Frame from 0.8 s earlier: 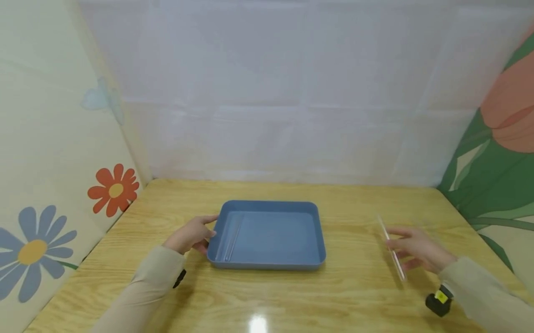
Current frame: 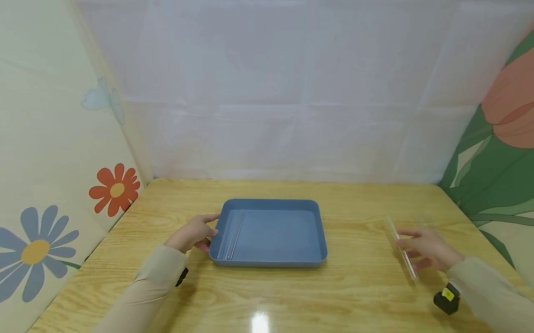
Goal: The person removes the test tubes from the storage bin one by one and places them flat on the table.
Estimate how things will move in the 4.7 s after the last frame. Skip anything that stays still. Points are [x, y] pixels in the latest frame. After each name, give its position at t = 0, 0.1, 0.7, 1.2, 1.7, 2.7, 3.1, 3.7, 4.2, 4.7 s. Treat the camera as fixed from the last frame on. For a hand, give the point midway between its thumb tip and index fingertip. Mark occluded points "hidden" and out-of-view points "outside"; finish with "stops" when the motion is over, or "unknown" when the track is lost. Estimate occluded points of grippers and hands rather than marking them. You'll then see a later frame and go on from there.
clear test tube: [402, 248] [403, 247] [411, 246] [413, 248] [412, 245] [414, 239] [414, 242] [417, 244] stops
right hand: [389, 236] [390, 236] [397, 234] [398, 234] [398, 233] [401, 235] [401, 236] [402, 223] [388, 215] [372, 216]

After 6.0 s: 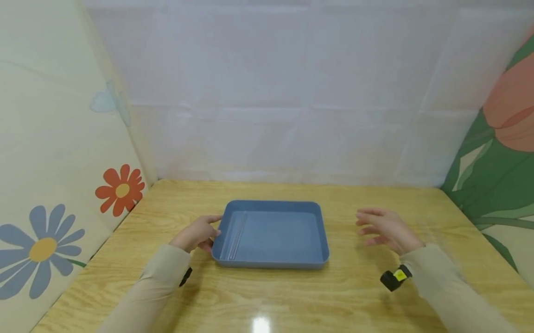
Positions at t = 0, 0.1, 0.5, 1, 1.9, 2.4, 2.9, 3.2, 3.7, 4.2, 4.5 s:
right hand: [348, 213] [346, 212] [338, 211] [329, 213] [307, 213] [293, 213] [283, 215] [276, 216] [264, 222] [255, 224] [251, 224]

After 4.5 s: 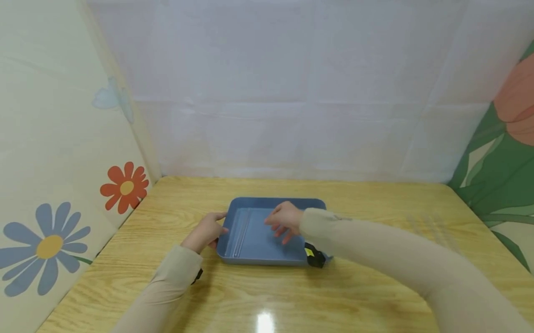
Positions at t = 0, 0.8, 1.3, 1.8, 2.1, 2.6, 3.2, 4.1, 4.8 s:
clear test tube: [242, 234] [242, 234] [242, 234] [242, 234] [243, 235] [252, 234] [254, 226] [270, 219] [286, 216]
right hand: [256, 221] [240, 223] [238, 217] [236, 222] [234, 228] [240, 229] [242, 222] [255, 210] [271, 209]

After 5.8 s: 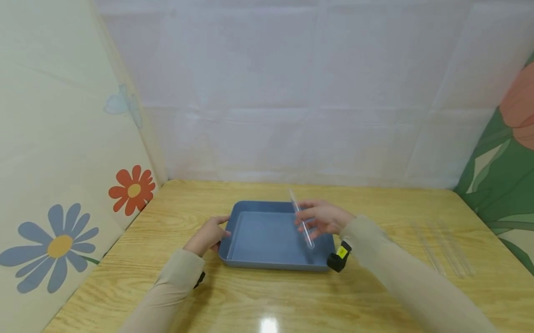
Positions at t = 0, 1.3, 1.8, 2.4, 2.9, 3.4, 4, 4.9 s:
clear test tube: [301, 219] [320, 225] [324, 225] [330, 226] [334, 228] [337, 228] [344, 229] [358, 230]
right hand: [287, 210] [305, 215] [309, 216] [314, 216] [318, 217] [321, 218] [327, 218] [342, 217]

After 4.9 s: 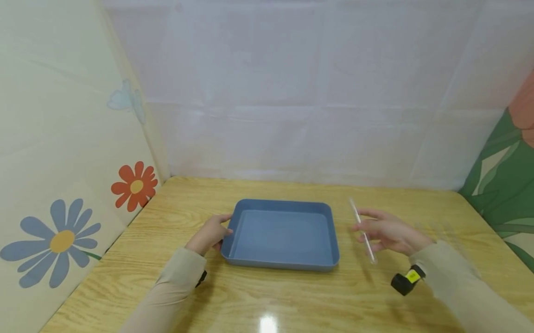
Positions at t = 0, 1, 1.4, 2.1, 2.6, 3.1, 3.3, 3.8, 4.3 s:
clear test tube: [362, 230] [379, 238] [383, 239] [396, 241] [402, 242] [408, 242] [411, 243] [413, 245] [417, 249]
right hand: [347, 218] [365, 225] [369, 226] [382, 229] [389, 230] [395, 229] [398, 230] [399, 236] [403, 239]

